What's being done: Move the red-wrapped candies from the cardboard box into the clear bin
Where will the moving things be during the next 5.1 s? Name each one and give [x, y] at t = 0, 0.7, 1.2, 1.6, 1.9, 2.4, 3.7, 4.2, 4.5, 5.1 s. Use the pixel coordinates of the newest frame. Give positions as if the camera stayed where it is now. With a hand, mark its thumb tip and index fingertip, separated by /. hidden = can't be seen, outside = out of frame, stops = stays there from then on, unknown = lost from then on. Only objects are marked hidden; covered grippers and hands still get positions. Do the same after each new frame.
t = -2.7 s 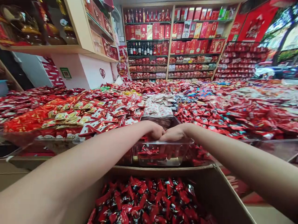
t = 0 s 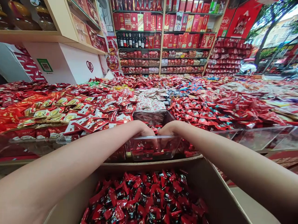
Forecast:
red and black wrapped candy: hidden hidden hidden hidden hidden hidden hidden [156, 207] [159, 189] [168, 141]
left hand: [158, 149]/[155, 151] [159, 150]/[154, 152] [162, 152]/[157, 154] [164, 150]/[156, 156] [164, 150]/[156, 152] [162, 151]/[159, 150] [164, 152]/[162, 155] [165, 152]/[162, 155] [164, 150]/[160, 149] [161, 151]/[156, 154]
right hand: [161, 151]/[163, 150] [161, 151]/[165, 150] [163, 152]/[163, 150] [162, 149]/[165, 149] [160, 148]/[163, 148] [160, 141]/[160, 142] outside/[162, 222] [159, 206]/[156, 200] outside [176, 150]/[165, 146]

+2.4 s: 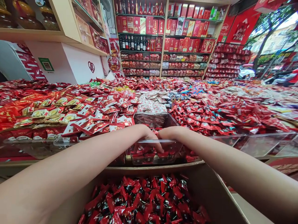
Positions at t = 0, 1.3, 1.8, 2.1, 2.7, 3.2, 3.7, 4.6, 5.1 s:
red and black wrapped candy: hidden hidden [156, 215] [160, 196] [172, 146] hidden hidden hidden hidden
left hand: [164, 156]/[160, 153] [166, 156]/[163, 160] [166, 157]/[164, 160] [166, 154]/[161, 153] [163, 155]/[157, 158] [162, 155]/[156, 158] [161, 154]/[155, 158] [163, 154]/[153, 159] [164, 154]/[159, 157]
right hand: [161, 145]/[161, 146] outside [159, 214]/[156, 207] outside [181, 156]/[169, 152] [157, 123]/[155, 121] [162, 133]/[160, 131] [166, 129]/[163, 131] unknown

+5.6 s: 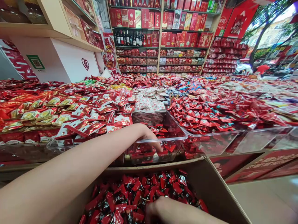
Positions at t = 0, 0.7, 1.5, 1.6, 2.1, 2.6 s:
right hand: outside [170, 138]/[170, 136] [161, 124]/[159, 120] [162, 133]/[160, 126] [161, 144]/[159, 144] [162, 153]/[159, 151]

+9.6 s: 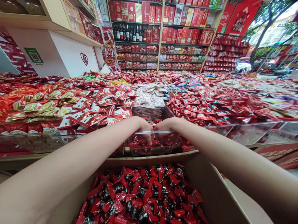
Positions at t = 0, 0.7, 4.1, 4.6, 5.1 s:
right hand: [159, 143]/[159, 141] [155, 142]/[152, 140] [137, 137]/[138, 135] [148, 137]/[148, 141] [144, 146]/[144, 147]

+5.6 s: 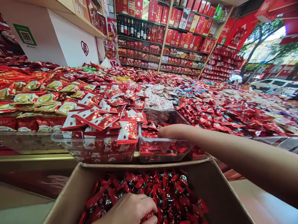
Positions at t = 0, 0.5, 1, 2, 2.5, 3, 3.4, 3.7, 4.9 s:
red and black wrapped candy: [148, 217] [147, 219] [148, 219] hidden hidden [143, 190] [155, 202] [167, 133] hidden
left hand: [153, 219]/[158, 216] [153, 222]/[158, 219] [153, 222]/[157, 220] outside/[156, 220] unknown
right hand: [162, 153]/[165, 147] [165, 157]/[166, 148] [163, 154]/[166, 148] [162, 149]/[164, 152] [157, 152]/[153, 153] [158, 153]/[154, 152] [158, 153]/[154, 151] [160, 154]/[158, 154] [162, 153]/[158, 154]

